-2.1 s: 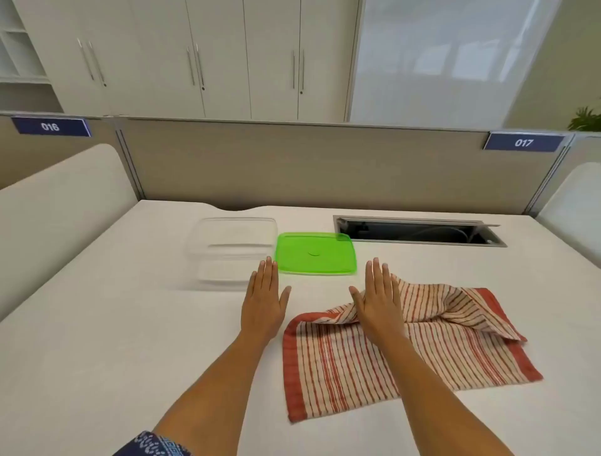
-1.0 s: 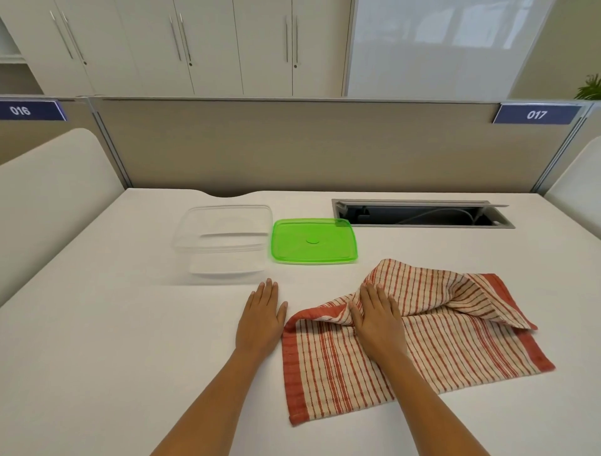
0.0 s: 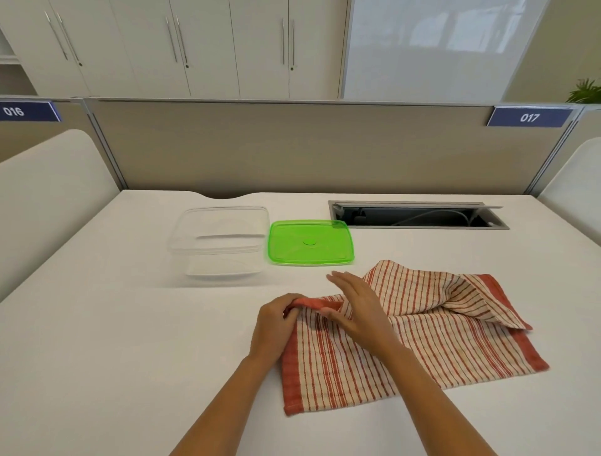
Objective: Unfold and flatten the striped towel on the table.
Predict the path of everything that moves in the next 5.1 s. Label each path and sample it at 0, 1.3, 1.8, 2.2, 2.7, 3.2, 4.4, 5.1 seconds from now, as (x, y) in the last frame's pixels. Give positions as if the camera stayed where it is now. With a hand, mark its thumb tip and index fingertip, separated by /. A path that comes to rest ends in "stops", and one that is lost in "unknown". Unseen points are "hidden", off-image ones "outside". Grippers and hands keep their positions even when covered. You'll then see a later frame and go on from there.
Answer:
red-striped towel: (413, 337) (336, 261) (349, 252) (325, 271) (305, 300) (301, 297) (338, 244) (378, 193)
left hand: (296, 308)/(307, 297) (197, 174)/(198, 160) (139, 138)/(136, 131) (208, 147)/(195, 140) (300, 151)/(305, 130) (306, 145)/(296, 123) (325, 200)/(321, 173) (371, 257)/(358, 274)
right hand: (322, 307)/(327, 274) (461, 191)/(466, 182) outside (455, 143)/(461, 139) (326, 157)/(303, 144) (324, 152)/(321, 152) (378, 62)/(367, 50) outside

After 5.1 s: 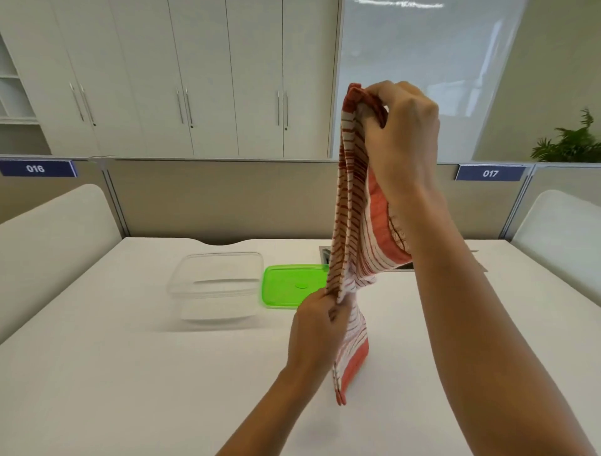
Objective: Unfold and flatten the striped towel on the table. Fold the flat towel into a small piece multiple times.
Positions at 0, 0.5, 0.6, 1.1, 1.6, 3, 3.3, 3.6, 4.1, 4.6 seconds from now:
red-striped towel: (357, 240) (355, 251) (343, 261) (328, 324) (319, 374) (326, 363) (300, 374) (298, 362) (282, 358) (273, 370)
left hand: (353, 296)/(343, 312) (221, 277)/(222, 273) (206, 265)/(209, 263) (190, 279)/(196, 269) (232, 326)/(229, 319) (238, 322)/(238, 316) (292, 287)/(313, 308) (289, 306)/(294, 299) (247, 313)/(249, 298) (226, 344)/(226, 323)
right hand: (370, 94)/(365, 91) (451, 139)/(453, 130) (454, 160)/(455, 154) (446, 250)/(441, 246) (408, 321)/(412, 320) (402, 297)/(403, 298) (309, 313)/(303, 297) (322, 306)/(320, 303) (314, 347)/(323, 326) (310, 363)/(317, 340)

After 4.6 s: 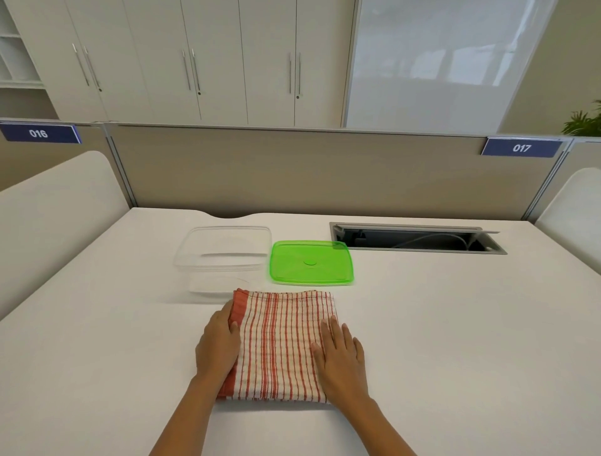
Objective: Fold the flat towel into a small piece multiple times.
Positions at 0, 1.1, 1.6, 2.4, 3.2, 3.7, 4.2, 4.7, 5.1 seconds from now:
red-striped towel: (280, 346) (284, 348) (285, 351) (317, 318) (299, 293) (318, 311) (329, 264) (317, 334) (316, 339)
left hand: (233, 319)/(233, 298) (264, 324)/(261, 303) (234, 325)/(238, 307) (287, 265)/(295, 262) (258, 217)/(269, 218) (275, 288)/(282, 279) (268, 272)/(276, 259) (264, 312)/(270, 305) (266, 302)/(265, 327)
right hand: (317, 341)/(325, 318) (308, 331)/(320, 306) (318, 339)/(332, 325) (342, 271)/(336, 268) (323, 296)/(307, 294) (361, 276)/(350, 280) (379, 271)/(374, 260) (370, 317)/(364, 307) (371, 315)/(369, 314)

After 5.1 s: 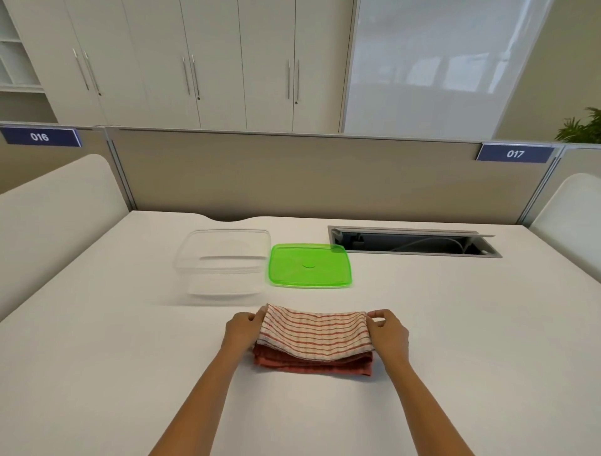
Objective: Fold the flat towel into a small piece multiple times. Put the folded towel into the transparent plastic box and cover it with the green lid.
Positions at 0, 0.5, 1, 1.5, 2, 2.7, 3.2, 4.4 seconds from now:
red-striped towel: (315, 340) (313, 339) (313, 338) (314, 348) (313, 348) (313, 348) (308, 335) (229, 258)
left hand: (266, 304)/(265, 328) (277, 303)/(274, 317) (269, 305)/(266, 298) (261, 350)/(275, 314) (294, 329)/(289, 306) (272, 330)/(254, 332) (266, 314)/(262, 314) (204, 242)/(200, 231)
right hand: (369, 316)/(367, 316) (352, 321)/(360, 306) (362, 325)/(361, 308) (367, 360)/(355, 329) (332, 342)/(341, 316) (350, 340)/(365, 340) (348, 327)/(350, 324) (259, 241)/(255, 237)

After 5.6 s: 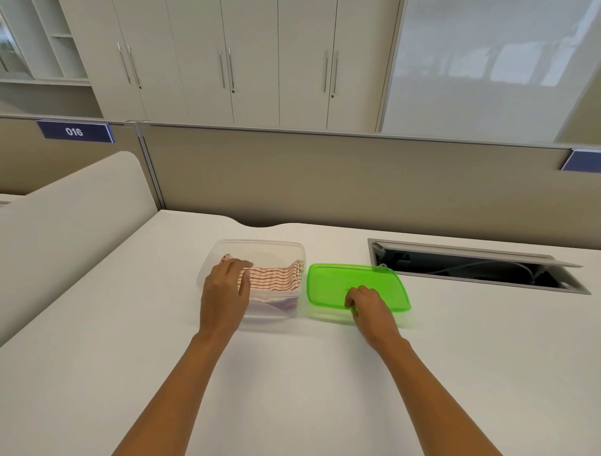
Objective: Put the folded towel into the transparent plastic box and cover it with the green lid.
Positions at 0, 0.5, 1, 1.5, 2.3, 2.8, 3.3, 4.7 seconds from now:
red-striped towel: (266, 284) (253, 285) stops
green plastic lid: (357, 287) (351, 268) (305, 255) (263, 269) (253, 268) stops
left hand: (246, 274)/(249, 264) (301, 266)/(294, 245) (256, 244)/(261, 241) (215, 257)/(213, 251) (203, 254)/(205, 259) (216, 236)/(215, 240) (218, 233)/(215, 242) (214, 234)/(213, 248)
right hand: (360, 307)/(349, 301) (356, 250)/(351, 236) (355, 247)/(375, 231) (310, 276)/(318, 260) (298, 266)/(306, 256) (301, 246)/(303, 246) (302, 243)/(301, 248) (306, 245)/(305, 254)

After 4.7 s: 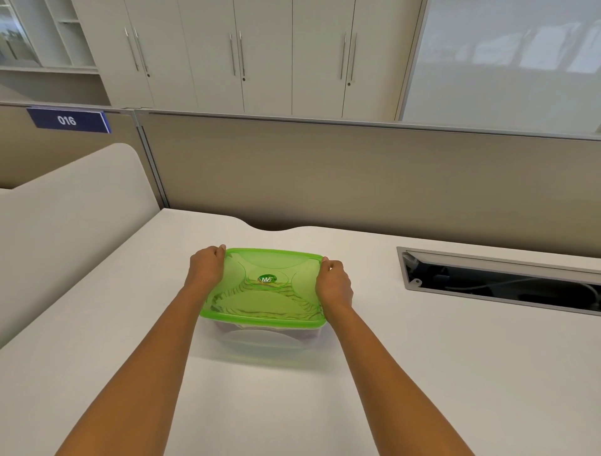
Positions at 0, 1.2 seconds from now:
left hand: (220, 243)/(219, 258) (208, 272)/(210, 263)
right hand: (329, 258)/(326, 267) (312, 316)/(320, 302)

